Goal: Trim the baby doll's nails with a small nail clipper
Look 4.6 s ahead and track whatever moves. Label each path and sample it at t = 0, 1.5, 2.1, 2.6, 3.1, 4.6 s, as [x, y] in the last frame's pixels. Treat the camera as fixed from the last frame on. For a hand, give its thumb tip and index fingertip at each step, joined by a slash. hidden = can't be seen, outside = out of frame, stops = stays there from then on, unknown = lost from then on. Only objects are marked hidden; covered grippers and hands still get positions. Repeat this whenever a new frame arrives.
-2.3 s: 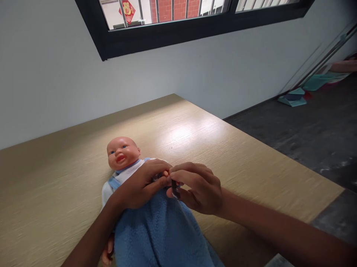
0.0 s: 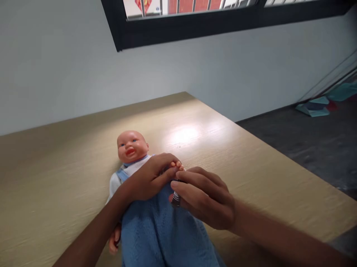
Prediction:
small metal nail clipper: [176, 198] [194, 183] [193, 201] [197, 206] [202, 182] [171, 242]
baby doll in blue overalls: [152, 211] [146, 185] [155, 207] [153, 207] [146, 187] [138, 157]
left hand: [181, 166]/[184, 174] [182, 167]/[180, 171] [190, 186]/[188, 186] [179, 218]/[183, 193] [175, 210]/[185, 193] [160, 215]/[153, 187]
right hand: [178, 194]/[171, 188] [192, 192]/[190, 176] [192, 223]/[188, 197] [198, 223]/[189, 186] [201, 188]/[196, 167] [169, 244]/[168, 240]

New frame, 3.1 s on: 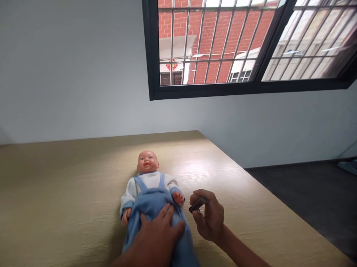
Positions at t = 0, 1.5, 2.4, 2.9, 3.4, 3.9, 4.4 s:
small metal nail clipper: [197, 206] [169, 256] outside [159, 260] outside [156, 260] [155, 256]
baby doll in blue overalls: [153, 208] [152, 179] stops
left hand: [175, 239]/[186, 224] [162, 237]/[160, 209] [161, 238]/[160, 212] stops
right hand: [196, 210]/[195, 195] [167, 257]/[166, 254] [164, 263]/[154, 257] outside/[153, 264] outside/[152, 255] [162, 266]/[156, 266] [162, 266]/[157, 266]

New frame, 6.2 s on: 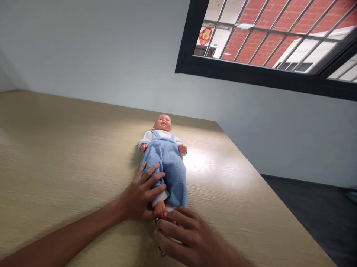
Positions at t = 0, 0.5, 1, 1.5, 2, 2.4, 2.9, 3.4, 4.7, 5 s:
small metal nail clipper: [158, 231] [158, 232] [176, 246] [175, 240] [170, 227] [171, 226] [171, 224] [177, 232] [170, 239] [169, 239]
left hand: [163, 208]/[166, 188] [160, 205]/[166, 188] [169, 213]/[174, 206] [169, 210]/[166, 210] [168, 212]/[164, 210] [167, 211]/[165, 209] [168, 213]/[166, 208] [169, 210]/[166, 210] [165, 204]/[162, 211] [165, 205]/[162, 211]
right hand: [160, 240]/[158, 236] [161, 243]/[156, 238] [177, 259]/[177, 237] [171, 245]/[177, 228] [170, 230]/[171, 219] [171, 223]/[173, 216] [171, 224]/[168, 215] [176, 241]/[177, 223] [176, 235]/[164, 230] [174, 232]/[163, 227]

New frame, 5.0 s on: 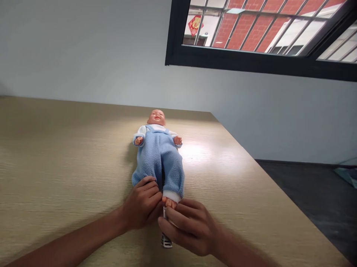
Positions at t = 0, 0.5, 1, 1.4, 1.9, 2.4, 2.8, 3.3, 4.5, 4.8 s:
small metal nail clipper: [166, 231] [169, 232] [175, 230] [176, 222] [175, 220] [175, 223] [173, 220] [177, 223] [180, 225] [178, 214]
left hand: [162, 199]/[160, 205] [163, 204]/[161, 207] [164, 205]/[161, 206] [165, 204]/[161, 206] [162, 198]/[158, 203] [163, 196]/[159, 202] [162, 197]/[158, 202] [162, 196]/[160, 201] [159, 198]/[166, 188] [166, 213]/[171, 210]
right hand: [170, 224]/[160, 221] [171, 233]/[166, 215] [176, 235]/[178, 221] [176, 222]/[179, 209] [173, 220]/[170, 208] [174, 226]/[177, 214] [175, 226]/[174, 214] [177, 226]/[177, 215] [180, 232]/[181, 219] [181, 221]/[178, 208]

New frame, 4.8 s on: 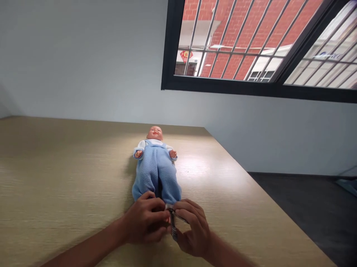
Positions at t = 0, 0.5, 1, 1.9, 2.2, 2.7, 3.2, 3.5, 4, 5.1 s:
small metal nail clipper: [173, 222] [185, 197] [204, 178] [151, 144] [143, 152] [144, 158] [141, 163] [140, 165] [143, 161] [141, 164]
baby doll in blue overalls: [156, 164] [154, 170] [157, 192] [154, 178] [152, 179] [153, 181] stops
left hand: [165, 225]/[169, 222] [170, 235]/[172, 230] [164, 233]/[164, 224] [140, 164]/[140, 166] [140, 165]/[142, 165] [140, 165]/[143, 165] [140, 165]/[141, 167] stops
right hand: [177, 227]/[174, 216] [181, 201]/[184, 195] [195, 178]/[199, 178] [150, 146]/[152, 147] [144, 153]/[146, 152] [142, 162]/[142, 156] [142, 166]/[139, 161] [141, 167]/[135, 165] [142, 168]/[140, 160] [141, 166]/[139, 163]

